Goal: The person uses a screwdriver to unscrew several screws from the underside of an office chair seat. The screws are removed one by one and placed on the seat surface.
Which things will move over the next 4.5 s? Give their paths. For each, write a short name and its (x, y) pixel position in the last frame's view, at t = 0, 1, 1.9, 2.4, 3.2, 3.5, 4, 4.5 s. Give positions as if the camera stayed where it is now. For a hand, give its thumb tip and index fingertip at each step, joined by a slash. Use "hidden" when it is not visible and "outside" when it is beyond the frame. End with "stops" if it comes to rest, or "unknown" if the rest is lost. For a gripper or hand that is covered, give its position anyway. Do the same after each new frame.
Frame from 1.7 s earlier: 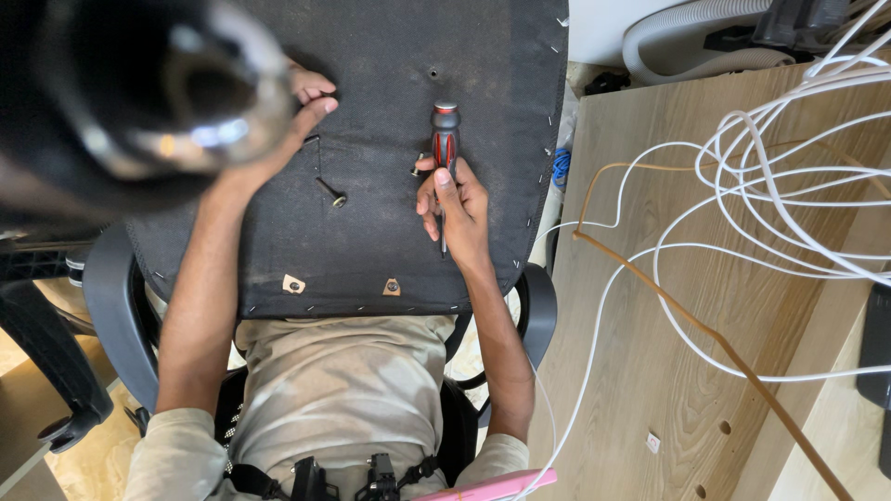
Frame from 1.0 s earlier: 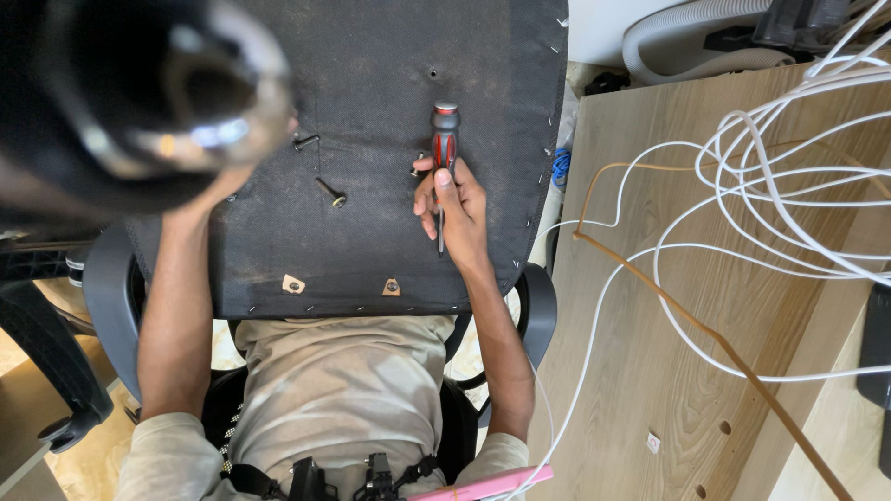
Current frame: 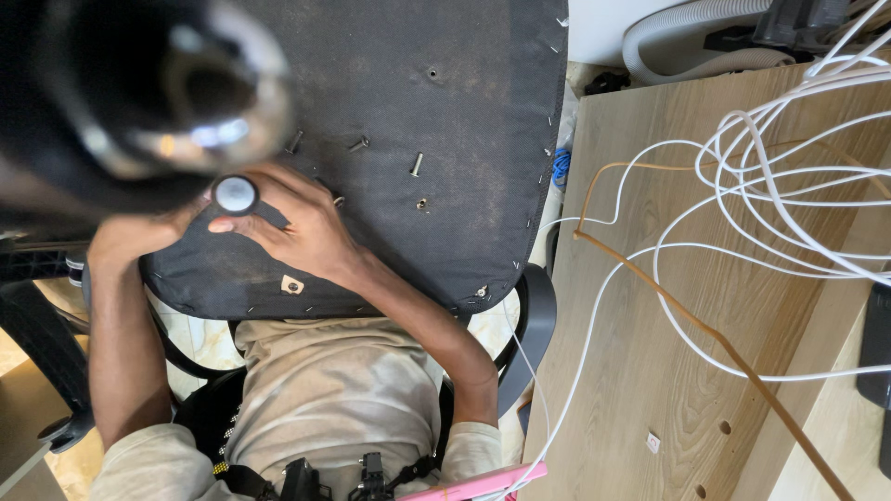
red and black screwdriver: (234, 198) (202, 220) (166, 224) (158, 230) (188, 217) (174, 218) (163, 216) (171, 216)
left hand: (212, 198)/(210, 175) (208, 218)/(201, 190) unknown
right hand: (220, 227)/(226, 190) (213, 231)/(212, 199) (192, 245)/(187, 207) (195, 232)/(170, 202) (198, 233)/(193, 198) (201, 221)/(185, 199) (205, 220)/(185, 195) (190, 231)/(192, 195)

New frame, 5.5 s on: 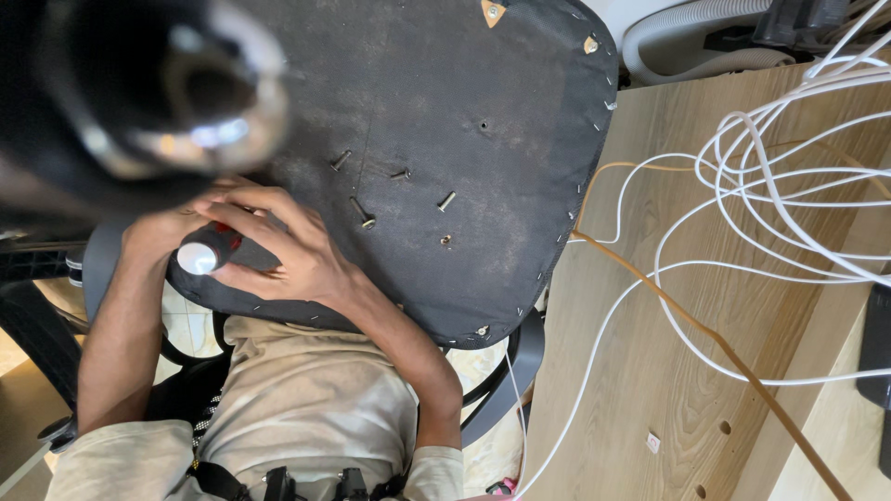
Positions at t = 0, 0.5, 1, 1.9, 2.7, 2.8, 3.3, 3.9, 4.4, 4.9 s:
red and black screwdriver: (217, 241) (228, 222) (208, 219) (202, 229) (218, 208) (211, 212) (176, 231) (182, 223) (202, 218) (152, 246)
black office chair seat: (397, 153) (395, 153) (395, 153) (386, 150) (367, 146) (366, 145) (364, 142) (355, 139) stops
left hand: (230, 208)/(237, 185) (231, 210)/(236, 188) (231, 205)/(238, 182) (219, 206)/(222, 181) (219, 216)/(215, 185) (218, 215)/(211, 184) (223, 209)/(211, 175) (209, 221)/(191, 190) (209, 219)/(197, 201) (210, 232)/(187, 199)
right hand: (219, 257)/(212, 208) (232, 243)/(227, 188) (221, 241)/(217, 196) (210, 244)/(204, 200) (223, 222)/(218, 189) (221, 225)/(215, 193) (192, 245)/(183, 203) (190, 249)/(195, 208) (213, 227)/(209, 200) (179, 265)/(154, 220)

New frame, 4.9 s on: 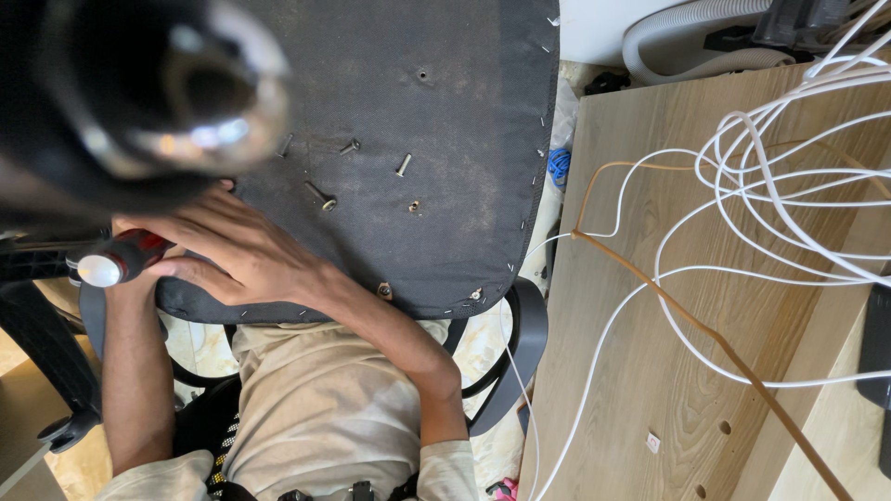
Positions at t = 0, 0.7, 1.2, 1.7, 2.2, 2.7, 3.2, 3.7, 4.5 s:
red and black screwdriver: (143, 248) (155, 247) (154, 259) (152, 269) (163, 257) (156, 244) (149, 239) (159, 241) (148, 235)
left hand: (204, 230)/(180, 196) (209, 253)/(209, 194) (220, 235)/(214, 183) (219, 252)/(216, 203) (218, 236)/(197, 191) (207, 238)/(187, 212) (204, 237)/(189, 218) (204, 237)/(175, 210) (209, 227)/(195, 214)
right hand: (171, 266)/(144, 221) (182, 245)/(152, 216) (173, 276)/(151, 235) (173, 264)/(145, 244) (173, 258)/(152, 221) (176, 255)/(158, 216) (179, 250)/(160, 213) (183, 245)/(169, 211) (179, 238)/(152, 207)

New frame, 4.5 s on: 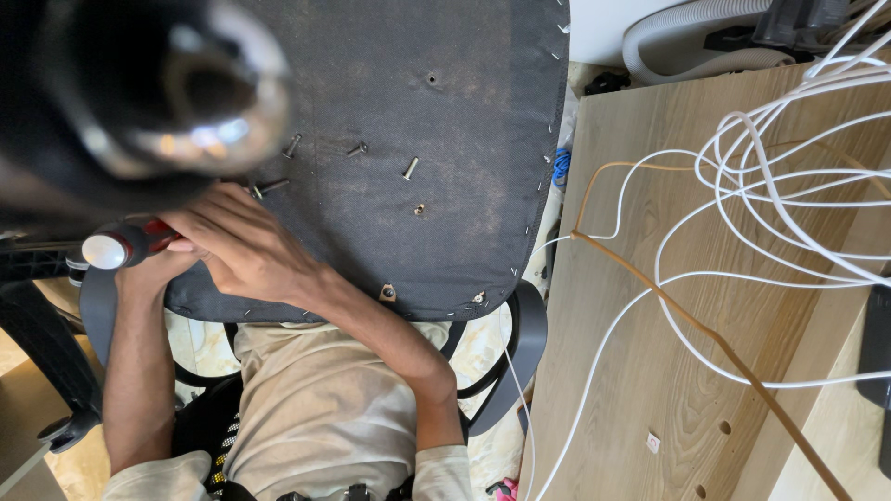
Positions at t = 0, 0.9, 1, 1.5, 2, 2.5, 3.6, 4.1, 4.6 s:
red and black screwdriver: (153, 234) (148, 245) (159, 248) (134, 236) (132, 238) (139, 237) (167, 230) (166, 235) (192, 235)
left hand: (213, 227)/(199, 214) (222, 212)/(208, 200) (219, 208)/(207, 197) (209, 212)/(198, 204) (211, 204)/(200, 197) (208, 207)/(199, 204) (206, 208)/(199, 208) (208, 212)/(198, 199) (219, 223)/(208, 197)
right hand: (184, 237)/(158, 206) (178, 264)/(154, 219) (178, 258)/(145, 215) (174, 245)/(153, 212) (166, 253)/(159, 212) (208, 228)/(177, 206) (220, 229)/(194, 204) (215, 228)/(187, 205) (226, 231)/(198, 207)

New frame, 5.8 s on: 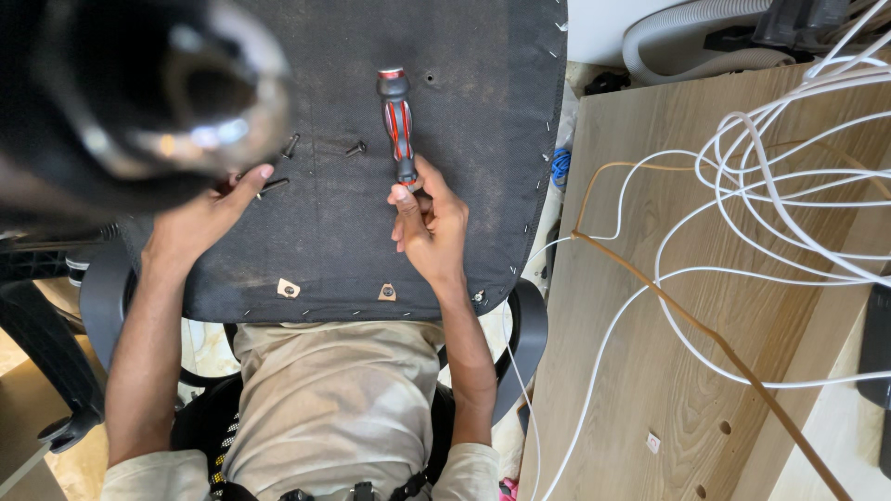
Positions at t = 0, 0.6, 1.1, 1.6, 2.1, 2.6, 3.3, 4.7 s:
red and black screwdriver: (400, 139) (425, 131) (454, 117) (493, 80) (513, 97) (514, 98) (489, 108) (441, 98)
short dark screw: (355, 149) (355, 149) (366, 123) (415, 87) (418, 87) (420, 88) (426, 93) hidden
left hand: (265, 176)/(248, 180) (328, 165)/(311, 144) (371, 132)/(361, 122) (407, 93)/(412, 73) (412, 88)/(417, 69) (422, 95)/(418, 88) stops
right hand: (394, 189)/(403, 157) (424, 176)/(424, 146) (435, 164)/(447, 132) (448, 124)/(458, 90) (458, 113)/(480, 86) (458, 117)/(479, 91) (449, 105)/(472, 77) (427, 92)/(441, 82)

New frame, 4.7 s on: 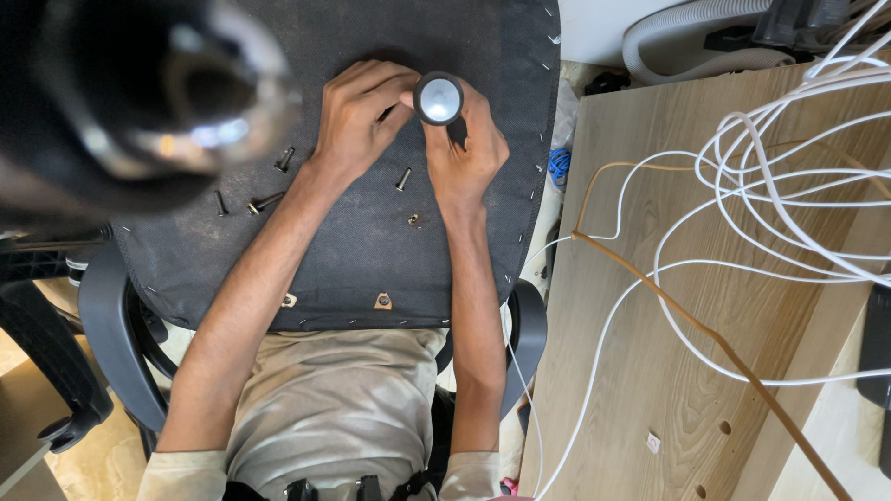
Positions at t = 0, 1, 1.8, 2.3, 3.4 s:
red and black screwdriver: (439, 100) (449, 103) (419, 89) (423, 77) (413, 91)
left hand: (421, 98)/(417, 85) (423, 107)/(411, 62) (427, 110)/(425, 51) (422, 93)/(434, 54) (429, 104)/(419, 45)

